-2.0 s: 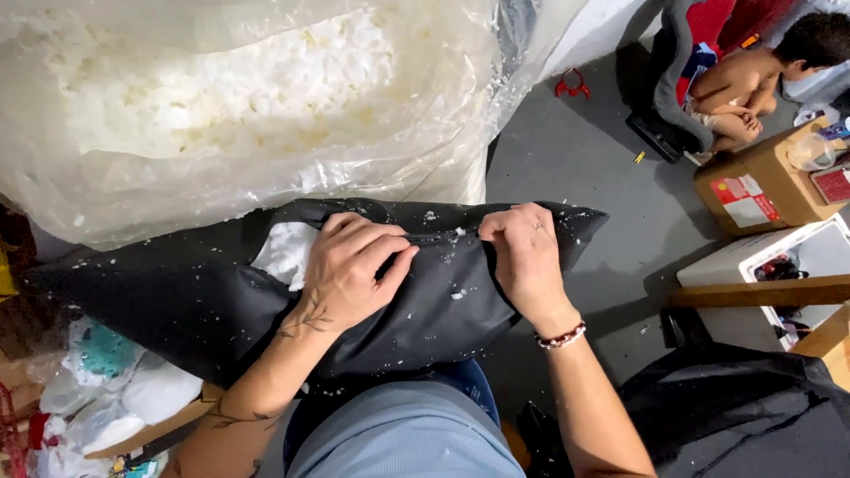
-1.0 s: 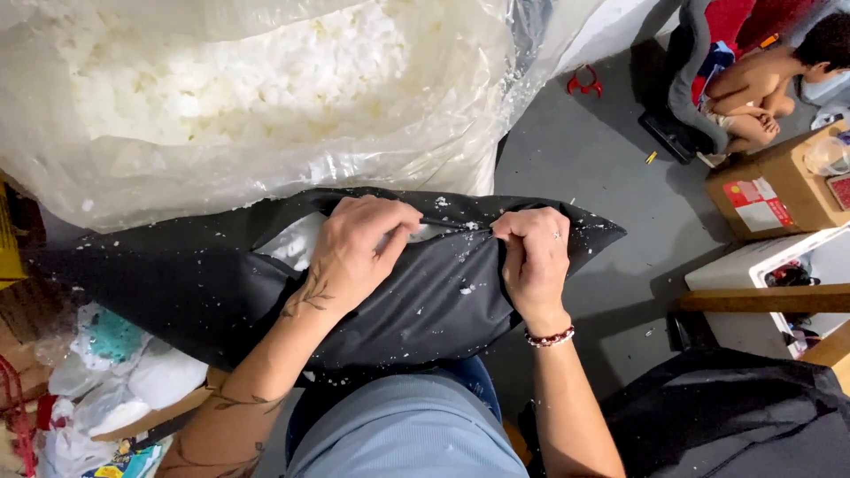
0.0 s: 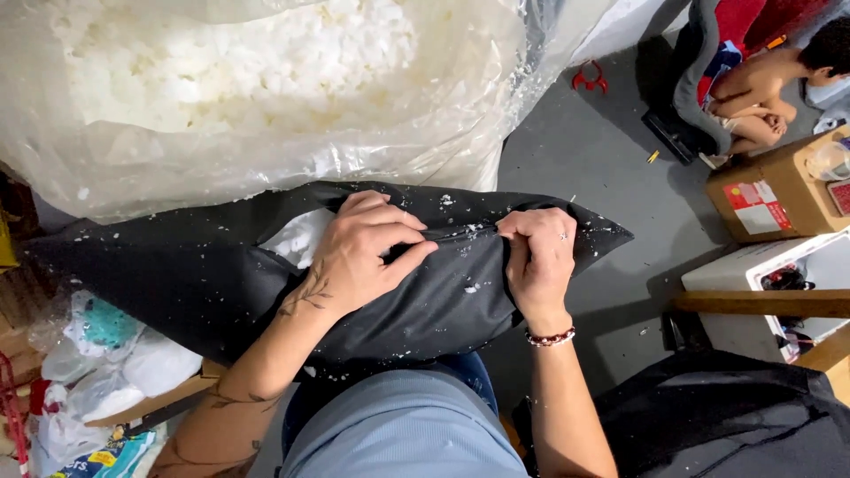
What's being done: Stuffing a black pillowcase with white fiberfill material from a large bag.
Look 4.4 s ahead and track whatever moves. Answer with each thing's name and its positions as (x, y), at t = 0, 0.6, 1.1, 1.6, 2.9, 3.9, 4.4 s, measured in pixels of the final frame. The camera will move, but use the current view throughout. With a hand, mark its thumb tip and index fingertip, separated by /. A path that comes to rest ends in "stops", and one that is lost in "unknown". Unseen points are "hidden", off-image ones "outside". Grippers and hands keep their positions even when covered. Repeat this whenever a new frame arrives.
black stuffed pillowcase: (361, 279) (364, 276) (362, 278) (354, 277) (344, 273) (334, 277) (348, 273)
left hand: (429, 241)/(420, 246) (418, 220)/(426, 205) (408, 228)/(422, 247) (417, 245)/(416, 255) (406, 241)/(423, 243) (402, 247)/(419, 247) (409, 243)/(433, 255)
right hand: (511, 217)/(502, 229) (511, 218)/(504, 229) (509, 221)/(504, 228) (507, 222)/(498, 231) (480, 254)/(474, 261) (490, 242)/(488, 251) (494, 234)/(489, 244)

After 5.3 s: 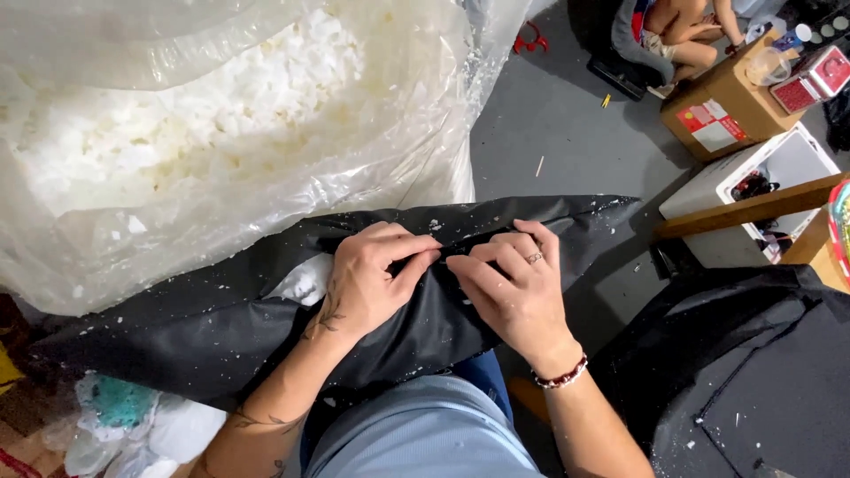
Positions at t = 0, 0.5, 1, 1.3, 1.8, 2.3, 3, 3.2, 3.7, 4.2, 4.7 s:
black stuffed pillowcase: (365, 297) (364, 298) (365, 297) (364, 298) (366, 299) (366, 297) (369, 304) (364, 313) (358, 322) (358, 329) (356, 321)
left hand: (431, 246)/(440, 245) (431, 245)/(439, 247) (429, 245)/(436, 249) (432, 249)/(438, 251) (428, 251)/(443, 251) (430, 249)/(439, 263) (411, 247)/(423, 235) (375, 248)/(384, 250) (369, 253)/(377, 255) (356, 242)/(382, 209) (409, 343)/(395, 299)
right hand: (457, 260)/(455, 262) (450, 256)/(452, 256) (434, 274)/(452, 261) (435, 262)/(448, 258) (449, 262)/(458, 259) (446, 265)/(448, 257) (451, 268)/(460, 254) (458, 266)/(462, 260) (449, 290)/(455, 261) (384, 254)/(383, 242) (382, 240)/(389, 236)

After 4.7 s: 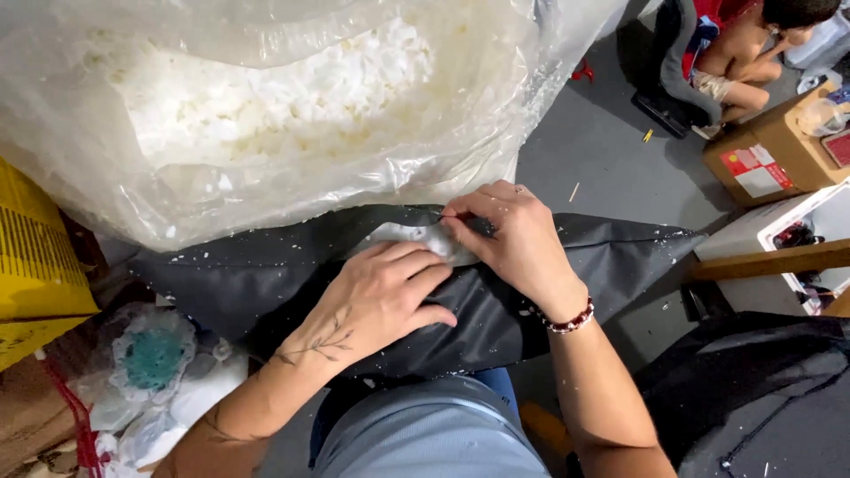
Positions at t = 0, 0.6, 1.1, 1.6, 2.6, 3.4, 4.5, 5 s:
left hand: (459, 320)/(449, 278) (433, 290)/(434, 290) (413, 296)/(424, 311) (406, 297)/(432, 308) (425, 250)/(426, 255) (429, 256)/(425, 257) unknown
right hand: (445, 220)/(451, 217) (447, 223)/(450, 218) (445, 232)/(447, 228) (446, 236)/(445, 231) (441, 246)/(440, 237) (515, 252)/(520, 247) (763, 476)/outside (742, 453)/(745, 459)

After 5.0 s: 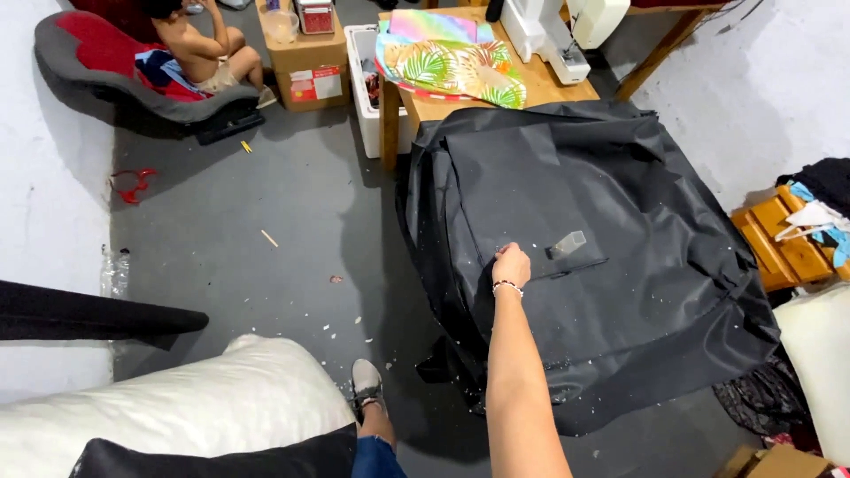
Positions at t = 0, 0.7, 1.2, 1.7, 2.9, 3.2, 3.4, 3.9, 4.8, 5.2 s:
right hand: (498, 255)/(503, 255) (225, 420)/(229, 415) outside outside outside outside outside outside outside outside

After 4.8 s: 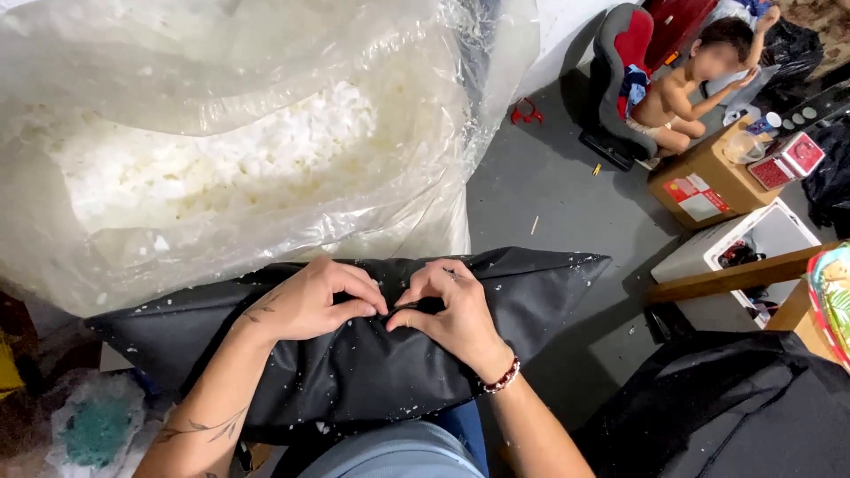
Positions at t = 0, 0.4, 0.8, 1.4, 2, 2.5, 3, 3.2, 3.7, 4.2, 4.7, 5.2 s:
black stuffed pillowcase: (359, 341) (351, 342) (339, 344) (350, 349) (351, 351) (347, 347) (342, 343) (340, 343) (342, 340) (338, 340) (328, 345) (330, 347)
left hand: (374, 305)/(390, 311) (331, 316)/(348, 289) (268, 317)/(277, 296) (276, 328)/(279, 310) (293, 333)/(265, 329) (279, 315)/(271, 315) (249, 309)/(252, 304) (252, 307)/(254, 306) (263, 316)/(263, 310) (252, 312)/(259, 313) (244, 313)/(244, 315) (247, 308)/(245, 312)
right hand: (386, 320)/(401, 301) (396, 311)/(391, 292) (376, 325)/(380, 288) (393, 310)/(357, 313) (389, 306)/(338, 297) (382, 307)/(353, 305) (385, 309)/(381, 318) (379, 306)/(374, 314) (379, 304)/(370, 312) (375, 305)/(370, 305) (291, 327)/(289, 285) (303, 312)/(298, 298)

